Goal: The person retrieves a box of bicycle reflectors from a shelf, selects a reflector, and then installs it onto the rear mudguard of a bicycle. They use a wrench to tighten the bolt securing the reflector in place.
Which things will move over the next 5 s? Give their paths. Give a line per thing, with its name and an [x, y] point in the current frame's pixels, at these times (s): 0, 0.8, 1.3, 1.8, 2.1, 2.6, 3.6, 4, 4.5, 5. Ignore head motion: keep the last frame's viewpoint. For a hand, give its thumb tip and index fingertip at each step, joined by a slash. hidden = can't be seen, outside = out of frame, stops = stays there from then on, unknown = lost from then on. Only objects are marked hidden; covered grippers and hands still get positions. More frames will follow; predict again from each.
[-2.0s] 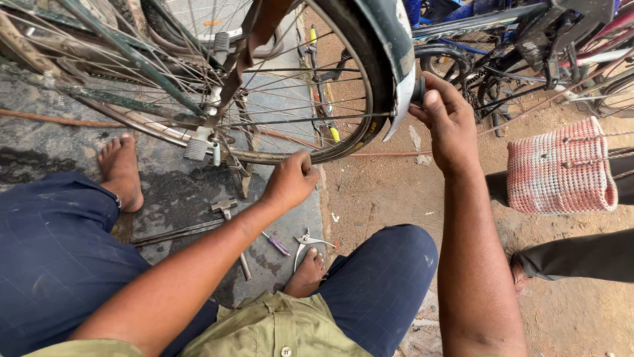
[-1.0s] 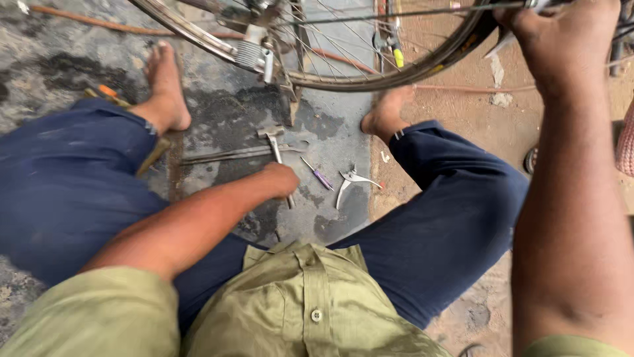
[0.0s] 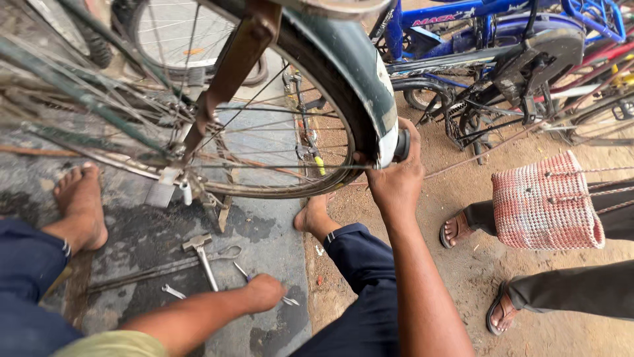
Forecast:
silver pliers: [288, 299] outside [239, 242] [238, 230] [250, 258] [345, 170] [338, 162] [355, 169] [353, 170] [344, 170]
round black-backed reflector: [402, 145] [401, 152] [401, 150] [407, 150] [403, 148] [411, 153] [409, 152] [416, 152] [418, 153] [406, 153]
left hand: [278, 293]/[275, 293] outside [249, 266]/[241, 255] [246, 258]/[253, 237] [264, 269]/[257, 269] [345, 196]/[345, 188] [339, 172]/[340, 167] [361, 191]/[361, 191] [360, 189]/[356, 186] [347, 186]/[346, 168]
right hand: [353, 150]/[402, 119] [357, 160]/[397, 130] [355, 158]/[390, 127] [367, 157]/[388, 134] [361, 152]/[381, 135] [369, 164]/[393, 132] [365, 161]/[392, 135] [381, 169]/[397, 136] [381, 172]/[400, 137] [362, 160]/[391, 132]

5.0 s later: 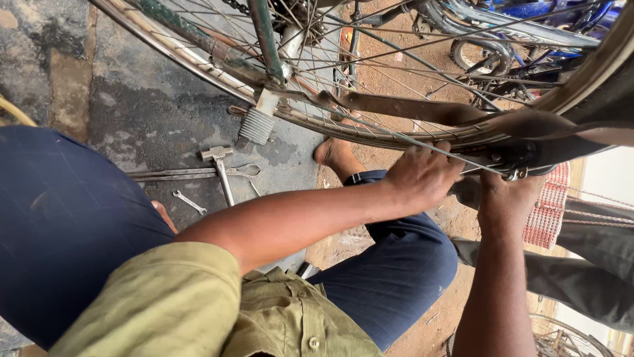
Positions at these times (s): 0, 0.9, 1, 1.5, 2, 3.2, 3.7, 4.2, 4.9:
left hand: [460, 178]/[462, 157] [481, 191]/[463, 183] [479, 189]/[463, 179] [468, 188]/[455, 181] [481, 188]/[463, 182] [478, 187]/[463, 179] [462, 185]/[452, 175] [477, 186]/[463, 176] [459, 179]/[456, 164]
right hand: [483, 154]/[529, 137] [487, 167]/[528, 143] [489, 165]/[528, 142] [485, 156]/[529, 137] [491, 168]/[526, 145] [487, 162]/[531, 142] [486, 161]/[531, 138] [492, 170]/[530, 147] [486, 161]/[530, 141]

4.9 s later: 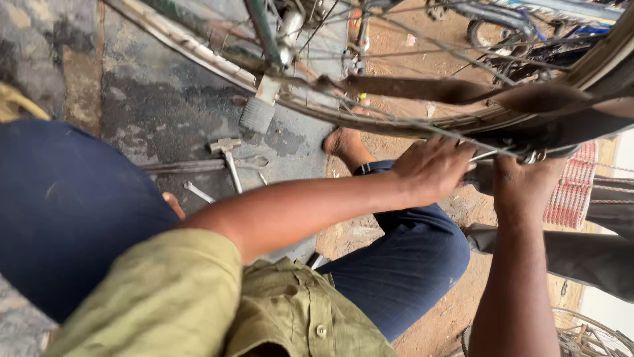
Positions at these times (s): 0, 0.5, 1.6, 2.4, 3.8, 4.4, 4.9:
silver pliers: [483, 157] [495, 158] [496, 155] [487, 148] [491, 152] [498, 156] [499, 157]
left hand: [469, 166]/[466, 151] [488, 178]/[474, 167] [482, 178]/[468, 174] [472, 155]/[466, 148] [476, 159]/[472, 151] [486, 177]/[474, 167] [490, 176]/[475, 167]

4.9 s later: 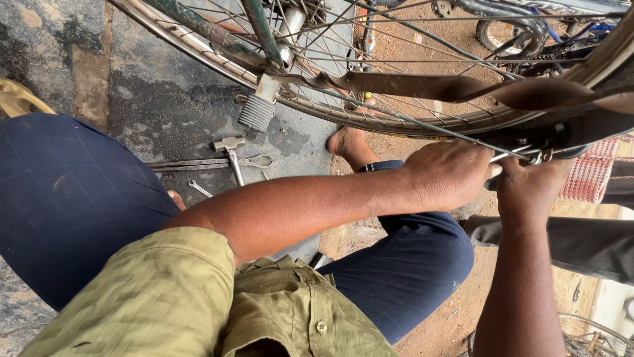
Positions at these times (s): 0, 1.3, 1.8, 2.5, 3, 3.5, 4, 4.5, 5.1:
silver pliers: [503, 156] [501, 152] [494, 157] [491, 143] [505, 156] [496, 150] [503, 152] [497, 150] [504, 155]
left hand: [494, 174]/[479, 165] [490, 165]/[474, 160] [483, 178]/[469, 169] [474, 148]/[475, 135] [490, 179]/[479, 168] [485, 156]/[478, 149] [476, 174]/[474, 160] [483, 154]/[473, 147] [493, 176]/[480, 165]

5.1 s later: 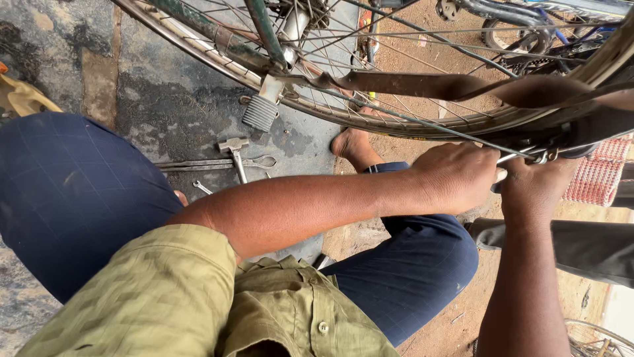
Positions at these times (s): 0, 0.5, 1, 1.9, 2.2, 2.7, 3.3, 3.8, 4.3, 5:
silver pliers: [508, 157] [498, 146] [444, 165] [489, 159] [501, 155] [507, 160] [493, 151] [508, 157] [505, 156] [497, 148]
round black-backed reflector: [576, 152] [577, 157] [588, 141] [574, 149] [582, 152] [580, 157] stops
left hand: [496, 177]/[484, 166] [479, 148]/[475, 138] [428, 187]/[414, 183] [473, 182]/[467, 163] [481, 176]/[479, 159] [497, 179]/[480, 175] [474, 158]/[472, 144] [492, 180]/[483, 162] [492, 177]/[490, 157] [477, 154]/[475, 145]
right hand: [510, 145]/[554, 125] [505, 146]/[563, 127] [575, 159]/[583, 107] [548, 166]/[572, 111] [505, 153]/[588, 130] [509, 148]/[587, 138] [504, 157]/[581, 131] [507, 151]/[578, 128] [506, 153]/[574, 132] [507, 158]/[579, 133]

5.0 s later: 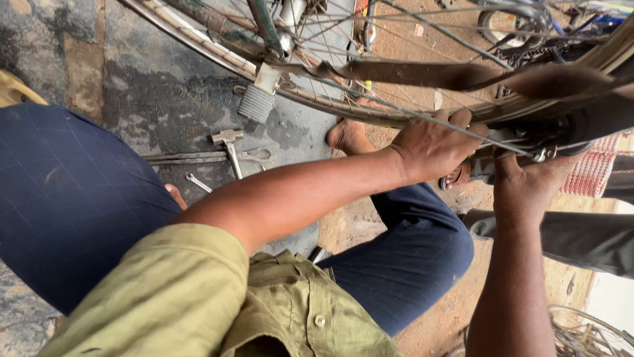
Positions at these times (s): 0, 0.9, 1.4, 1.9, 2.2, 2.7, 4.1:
silver pliers: [496, 139] [509, 148] [507, 146] [498, 149] [510, 146] stops
left hand: [477, 145]/[475, 136] [502, 171]/[483, 162] [497, 165]/[484, 154] [489, 167]/[478, 152] [495, 168]/[487, 151] [489, 165]/[489, 145] [498, 172]/[482, 161]

